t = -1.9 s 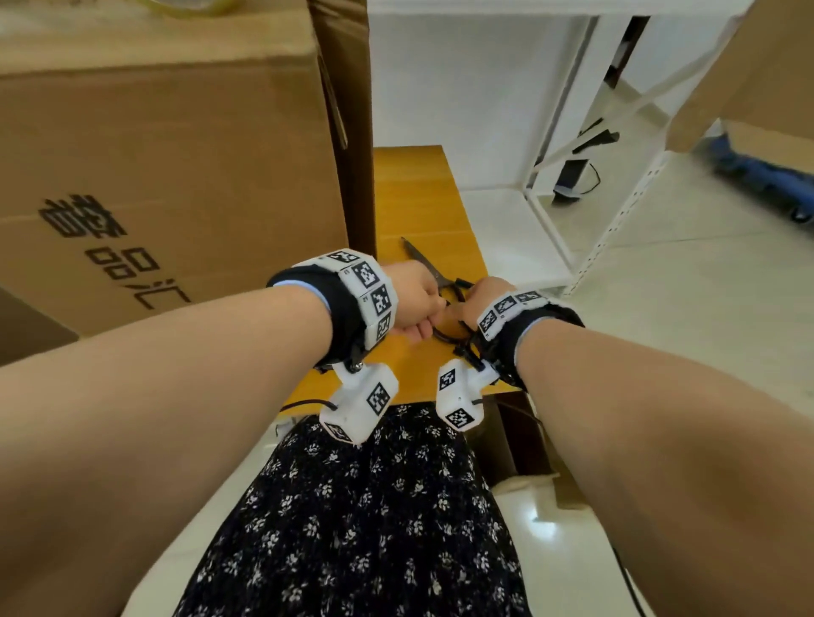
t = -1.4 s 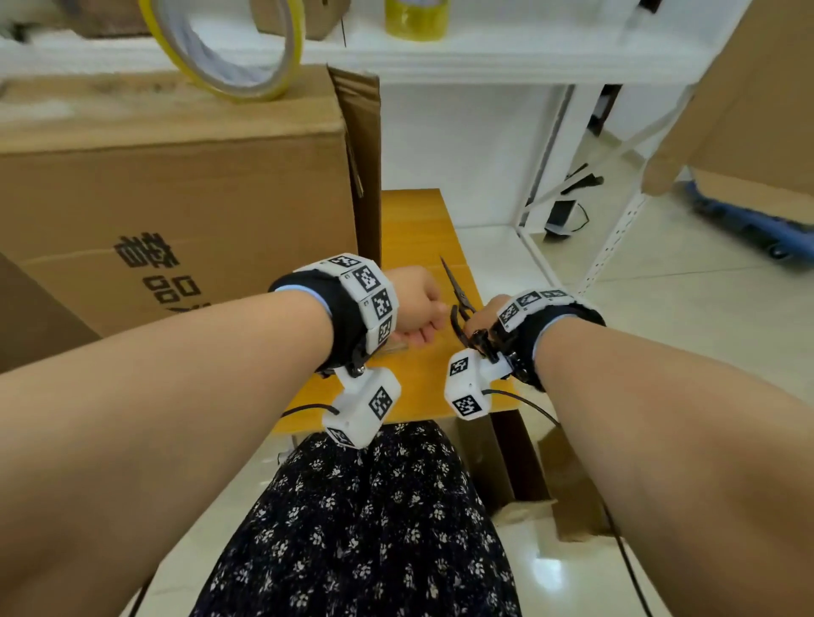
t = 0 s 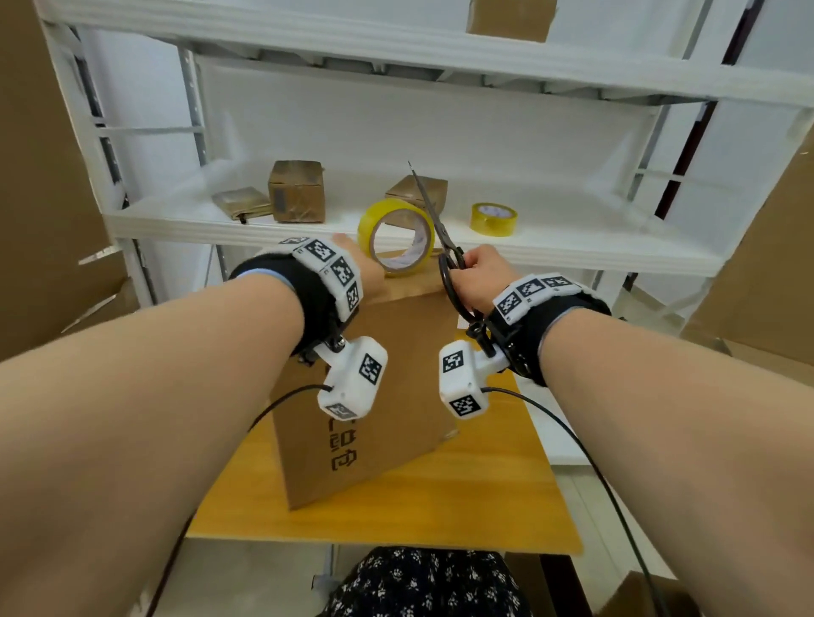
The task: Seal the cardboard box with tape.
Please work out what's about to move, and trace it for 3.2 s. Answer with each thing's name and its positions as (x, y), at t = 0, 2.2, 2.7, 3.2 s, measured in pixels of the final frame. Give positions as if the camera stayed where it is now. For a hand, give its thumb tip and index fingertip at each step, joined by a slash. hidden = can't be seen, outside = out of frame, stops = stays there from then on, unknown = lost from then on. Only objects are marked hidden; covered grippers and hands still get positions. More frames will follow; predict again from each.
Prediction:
black-handled scissors: (449, 252) (439, 313) (443, 302) (494, 269)
yellow tape roll: (396, 237) hidden hidden (387, 218)
right hand: (440, 276)/(454, 277) (430, 319)/(467, 322) (436, 318)/(474, 317) (479, 275)/(510, 302)

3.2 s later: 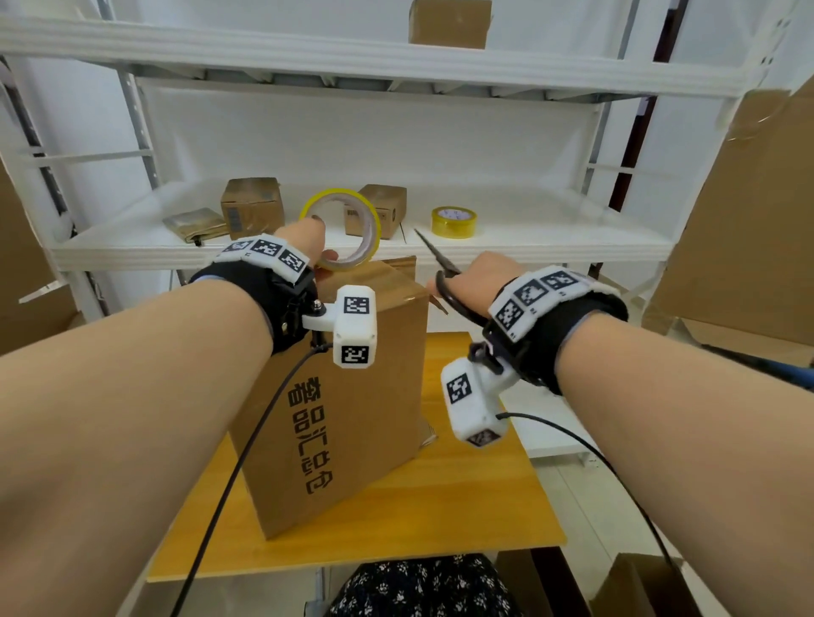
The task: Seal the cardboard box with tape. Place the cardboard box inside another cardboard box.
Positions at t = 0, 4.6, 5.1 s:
black-handled scissors: (448, 271) (488, 465) (488, 465)
yellow tape roll: (340, 229) (458, 438) (458, 438)
cardboard box with printed Chinese characters: (337, 401) (300, 374) (321, 376)
left hand: (320, 224)/(326, 234) (183, 309)/(159, 318) (253, 294)/(202, 322)
right hand: (434, 278)/(466, 302) (359, 255)/(394, 262) (380, 273)/(421, 274)

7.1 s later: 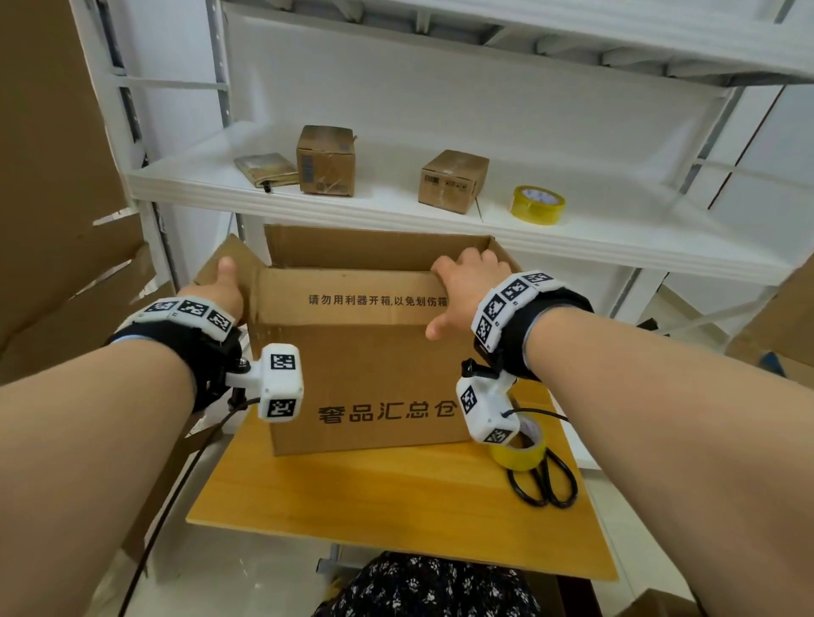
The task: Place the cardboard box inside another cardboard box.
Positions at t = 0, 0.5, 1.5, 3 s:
cardboard box with printed Chinese characters: (375, 356) (382, 341) (389, 347) (383, 338)
left hand: (234, 254)/(218, 292) (280, 209)/(249, 203) (378, 322)/(406, 308) (363, 233)/(430, 251)
right hand: (424, 333)/(438, 275) (427, 309)/(445, 306) (523, 308)/(535, 288) (529, 309)/(540, 282)

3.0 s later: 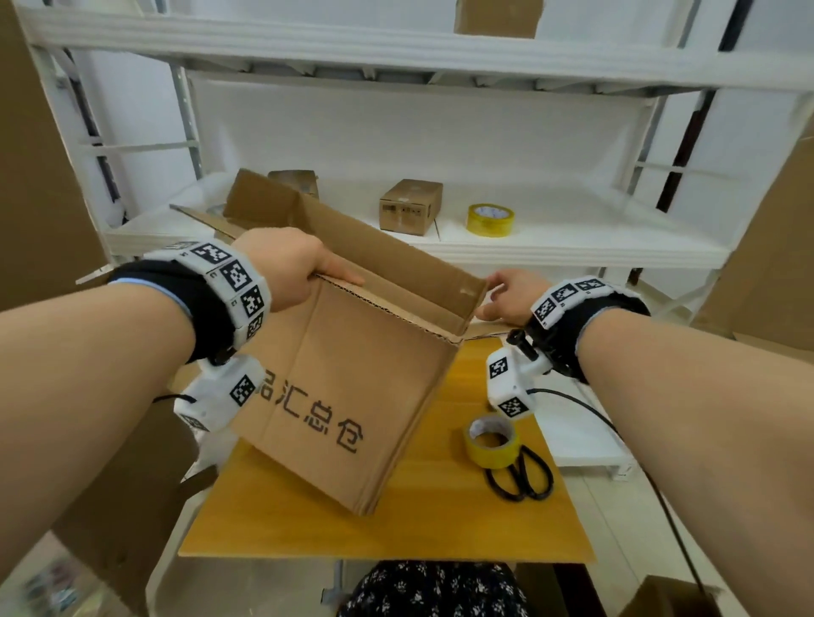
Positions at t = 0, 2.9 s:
cardboard box with printed Chinese characters: (343, 356) outside
left hand: (310, 266)/(372, 274) (666, 571)/(676, 571)
right hand: (476, 315)/(485, 290) outside

